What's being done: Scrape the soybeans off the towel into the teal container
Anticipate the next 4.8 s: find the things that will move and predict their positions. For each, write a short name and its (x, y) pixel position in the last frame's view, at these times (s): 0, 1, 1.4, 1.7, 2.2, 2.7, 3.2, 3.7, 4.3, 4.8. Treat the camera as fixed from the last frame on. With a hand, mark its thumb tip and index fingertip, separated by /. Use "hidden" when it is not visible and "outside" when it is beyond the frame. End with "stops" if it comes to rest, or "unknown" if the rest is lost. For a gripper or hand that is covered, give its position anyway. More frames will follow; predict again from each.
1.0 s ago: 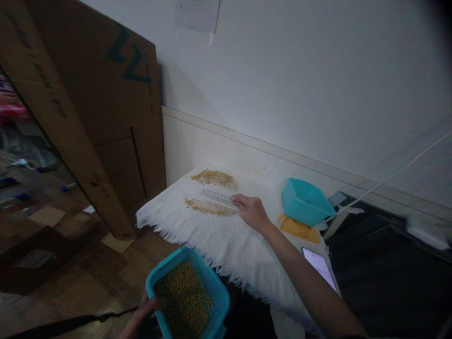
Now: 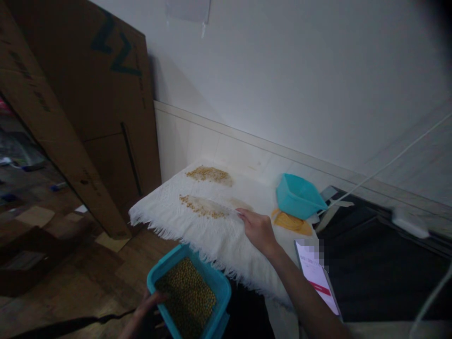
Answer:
white slotted plastic scraper: (219, 209) (217, 220) (222, 219) (219, 224) (245, 235) (240, 241) (241, 236) (237, 234) (233, 238) (232, 235)
left hand: (167, 289)/(166, 282) (173, 286)/(171, 279) (174, 285)/(173, 278) (175, 285)/(173, 276) (175, 284)/(173, 277) (174, 284)/(173, 276) (174, 283)/(170, 280) (174, 281)/(171, 281) (173, 279)/(172, 273) (173, 279)/(173, 273)
right hand: (241, 215)/(232, 211) (243, 231)/(232, 225) (244, 228)/(233, 222) (246, 234)/(234, 228) (268, 247)/(259, 240) (265, 252)/(254, 247) (264, 247)/(253, 243) (261, 244)/(249, 241) (256, 247)/(244, 244) (255, 244)/(244, 240)

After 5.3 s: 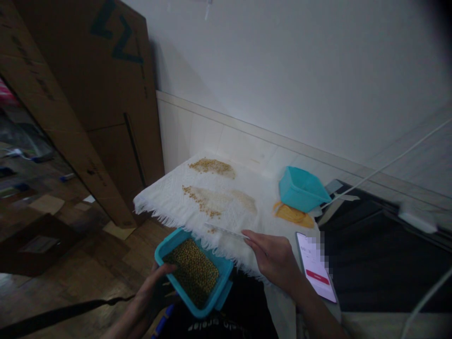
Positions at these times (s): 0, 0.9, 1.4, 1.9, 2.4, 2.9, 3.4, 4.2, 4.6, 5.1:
white slotted plastic scraper: (227, 233) (227, 235) (238, 222) (235, 223) (232, 223) (230, 229) (230, 233) (228, 220) (228, 220) (223, 221)
right hand: (250, 240)/(238, 235) (253, 241)/(242, 236) (259, 227)/(250, 224) (258, 228)/(247, 227) (256, 230)/(243, 228) (253, 234)/(242, 232) (253, 238)/(241, 235) (249, 226)/(239, 220) (249, 225)/(238, 220) (245, 225)/(235, 221)

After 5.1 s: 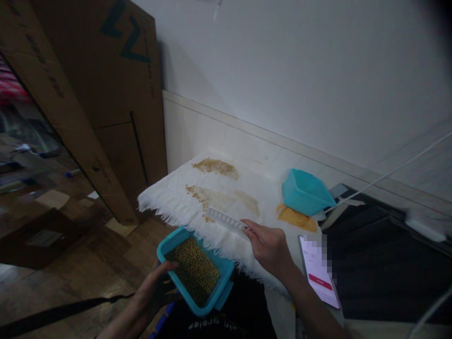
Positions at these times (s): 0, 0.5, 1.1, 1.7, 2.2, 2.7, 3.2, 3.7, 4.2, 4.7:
teal container filled with soybeans: (196, 270) (195, 270) (193, 268) (193, 268) (192, 268) (189, 265) stops
white slotted plastic scraper: (227, 221) (231, 227) (230, 230) (225, 231) (226, 224) (218, 233) (229, 212) (224, 213) (219, 213) (216, 214)
small scatter of soybeans: (200, 200) (200, 200) (199, 198) (199, 198) (198, 198) (197, 197) (197, 197) (196, 196) (194, 194) (193, 194)
left hand: (178, 260)/(176, 258) (176, 260)/(176, 257) (175, 258)/(174, 257) (175, 258)/(173, 257) (174, 258)/(173, 256) (171, 255)/(170, 255) stops
right hand: (249, 226)/(239, 222) (254, 235)/(244, 229) (254, 237)/(242, 232) (251, 239)/(239, 232) (247, 232)/(236, 225) (243, 237)/(231, 230) (249, 220)/(240, 214) (244, 220)/(236, 215) (237, 221)/(228, 216) (232, 224)/(223, 218)

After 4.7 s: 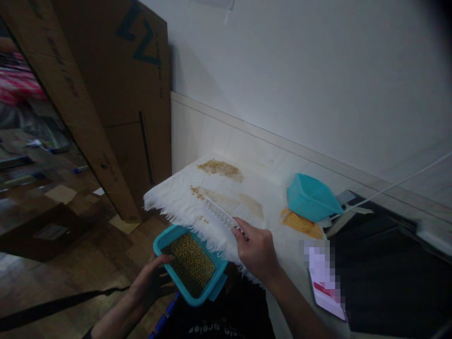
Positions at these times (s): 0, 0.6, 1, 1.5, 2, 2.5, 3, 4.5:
teal container filled with soybeans: (191, 264) (186, 259) (186, 259) (186, 260) (186, 260) (186, 260) (186, 260) (180, 254)
white slotted plastic scraper: (221, 216) (203, 230) (224, 208) (222, 209) (221, 210) (217, 212) (218, 215) (205, 223)
left hand: (174, 255)/(172, 254) (171, 251)/(167, 251) (171, 252)/(168, 251) (170, 252)/(167, 251) (171, 252)/(168, 250) (170, 251)/(167, 250) (170, 252)/(167, 251) (165, 247)/(163, 247)
right hand: (237, 227)/(228, 221) (227, 246)/(214, 237) (241, 217)/(232, 211) (238, 218)/(230, 213) (237, 220)/(229, 213) (234, 223)/(225, 217) (235, 225)/(225, 219) (223, 230)/(214, 222)

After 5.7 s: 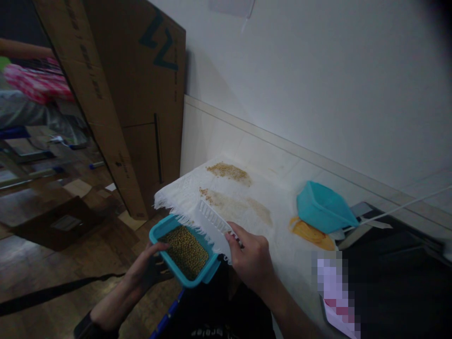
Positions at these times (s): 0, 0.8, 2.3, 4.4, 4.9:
white slotted plastic scraper: (213, 226) (236, 213) (226, 213) (211, 227) (230, 223)
right hand: (232, 231)/(222, 223) (248, 218)/(241, 213) (237, 214)/(230, 209) (223, 228)/(216, 222) (239, 221)/(236, 217)

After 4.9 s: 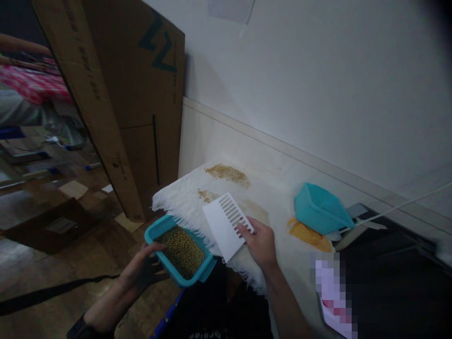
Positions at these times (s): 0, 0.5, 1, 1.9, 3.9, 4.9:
white slotted plastic scraper: (228, 225) (245, 221) (264, 214) (231, 200) (215, 195) (216, 206)
small scatter of soybeans: (205, 196) (205, 196) (205, 196) (205, 196) (206, 200) (201, 204)
right hand: (238, 223)/(234, 219) (256, 219)/(254, 218) (272, 212)/(271, 210) (239, 202)/(240, 198) (229, 198)/(224, 196) (233, 208)/(228, 206)

